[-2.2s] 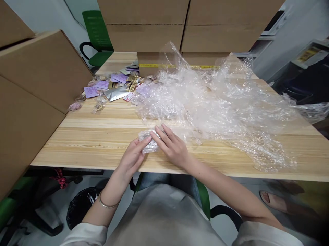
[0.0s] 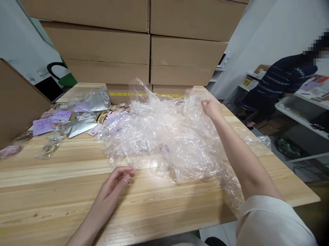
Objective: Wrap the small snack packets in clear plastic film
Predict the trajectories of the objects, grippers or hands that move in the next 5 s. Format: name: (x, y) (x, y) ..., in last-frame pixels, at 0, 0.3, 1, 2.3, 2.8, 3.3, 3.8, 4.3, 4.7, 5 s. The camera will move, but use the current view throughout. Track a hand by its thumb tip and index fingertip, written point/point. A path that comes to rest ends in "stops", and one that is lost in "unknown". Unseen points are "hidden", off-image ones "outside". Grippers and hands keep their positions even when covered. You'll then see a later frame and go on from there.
clear plastic film sheet: (196, 113) (164, 151) (126, 216) (134, 224) (136, 211) (138, 204) (133, 208) stops
green and silver pouch with purple packet: (82, 127) (82, 127) (82, 127) (82, 127) (82, 127) (82, 127) (82, 127) (88, 123) (92, 125) (88, 124)
left hand: (130, 174)/(132, 172) (111, 188)/(134, 165) (118, 198)/(128, 199) (127, 199)/(135, 192) (101, 177)/(110, 172) (107, 168)/(104, 157) (98, 132)/(97, 129) (92, 133)/(86, 127) (90, 136)/(86, 129) (90, 127)/(85, 127)
right hand: (203, 100)/(202, 104) (162, 145)/(155, 143) (166, 201)/(158, 196) (151, 200)/(151, 177) (174, 163)/(175, 170) (172, 172)/(182, 157) (144, 205)/(135, 186) stops

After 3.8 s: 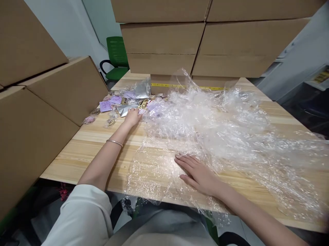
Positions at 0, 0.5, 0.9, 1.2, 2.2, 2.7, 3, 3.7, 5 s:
clear plastic film sheet: (167, 176) (167, 176) (167, 176) (167, 176) (167, 176) (167, 176) (167, 176) (167, 176) (179, 170)
green and silver pouch with purple packet: (126, 109) (133, 106) (136, 108) (135, 106) (149, 97) (178, 155) (178, 159) (179, 161) (179, 161)
left hand: (141, 114)/(140, 111) (137, 114)/(132, 109) (135, 116)/(131, 111) (138, 108)/(134, 108) (155, 105)/(153, 100) (180, 159)/(184, 155) (151, 164)/(151, 163) (141, 178)/(153, 172) (137, 166)/(136, 155)
right hand: (181, 176)/(173, 159) (181, 175)/(173, 160) (181, 174)/(174, 160) (181, 174)/(174, 160) (197, 162)/(188, 150) (190, 164)/(182, 152) (188, 162)/(182, 155) (213, 185)/(201, 168) (218, 170)/(228, 162)

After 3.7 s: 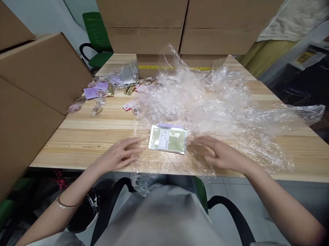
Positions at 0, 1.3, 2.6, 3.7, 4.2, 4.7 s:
clear plastic film sheet: (169, 154) (169, 147) (167, 141) (166, 141) (167, 140) (182, 138)
green and silver pouch with purple packet: (168, 139) (168, 139) (167, 141) (171, 140) (171, 140) (182, 138)
left hand: (134, 157)/(144, 151) (129, 147)/(126, 137) (139, 135)/(137, 134) (166, 147)/(171, 132) (172, 149)/(179, 132) (178, 140)/(173, 129)
right hand: (198, 154)/(188, 142) (203, 143)/(213, 135) (194, 136)/(193, 137) (191, 144)/(184, 130) (177, 138)/(177, 135) (191, 136)/(186, 130)

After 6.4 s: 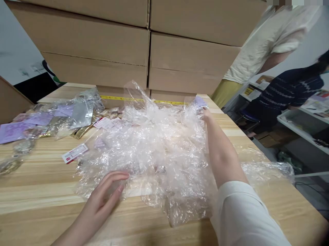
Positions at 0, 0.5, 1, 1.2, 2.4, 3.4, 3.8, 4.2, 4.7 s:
clear plastic film sheet: hidden (183, 164) (165, 196) (153, 215) outside outside outside (146, 224) (146, 231)
left hand: (120, 187)/(128, 178) (125, 205)/(135, 201) outside/(143, 207) (126, 229)/(133, 212) outside outside/(100, 209) outside/(16, 225) (63, 201)/(86, 188) outside/(1, 233)

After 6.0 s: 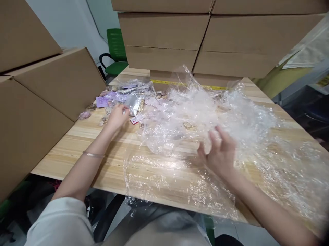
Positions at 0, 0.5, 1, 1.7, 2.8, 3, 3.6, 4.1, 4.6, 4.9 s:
clear plastic film sheet: (177, 178) (177, 178) (177, 178) (177, 178) (177, 178) (177, 178) (177, 178) (177, 178) (177, 178) (181, 164)
silver foil pouch: (134, 104) (139, 104) (139, 104) (143, 107) stops
green and silver pouch with purple packet: hidden hidden (124, 95) (129, 91) (113, 101) (129, 116) (185, 168) (192, 169) stops
left hand: (129, 110)/(129, 110) (142, 109)/(136, 101) (154, 94)/(158, 93) (129, 94)/(126, 85) (94, 106)/(103, 99) unknown
right hand: (199, 145)/(211, 129) (182, 151)/(182, 133) (182, 150)/(181, 134) (184, 149)/(182, 133) (184, 149)/(182, 133) (190, 150)/(191, 127) (203, 177)/(202, 158) (222, 201)/(208, 188) (224, 186)/(219, 175) (232, 178)/(227, 180)

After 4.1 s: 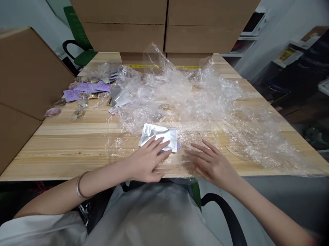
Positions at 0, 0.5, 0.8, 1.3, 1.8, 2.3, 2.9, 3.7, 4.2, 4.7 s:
clear plastic film sheet: (162, 150) (162, 150) (162, 143) (161, 143) (160, 144) (159, 144) (160, 139) (161, 143) (160, 149) (161, 140)
green and silver pouch with purple packet: (159, 138) (159, 139) (159, 139) (159, 139) (157, 141) (158, 142) (158, 138) (161, 143) (161, 149) (162, 140)
left hand: (165, 176)/(174, 152) (124, 155)/(132, 150) (115, 137)/(117, 143) (116, 140)/(114, 138) (153, 162)/(159, 152) (157, 162)/(163, 153) (146, 148)/(157, 141) (120, 146)/(127, 150) (132, 158)/(139, 149) (129, 143)/(134, 149)
right hand: (194, 164)/(182, 155) (195, 151)/(193, 144) (202, 144)/(200, 148) (203, 139)/(210, 140) (197, 150)/(196, 137) (181, 149)/(171, 136) (181, 148)/(169, 138) (187, 135)/(179, 138) (186, 147)/(176, 134) (187, 137)/(180, 141)

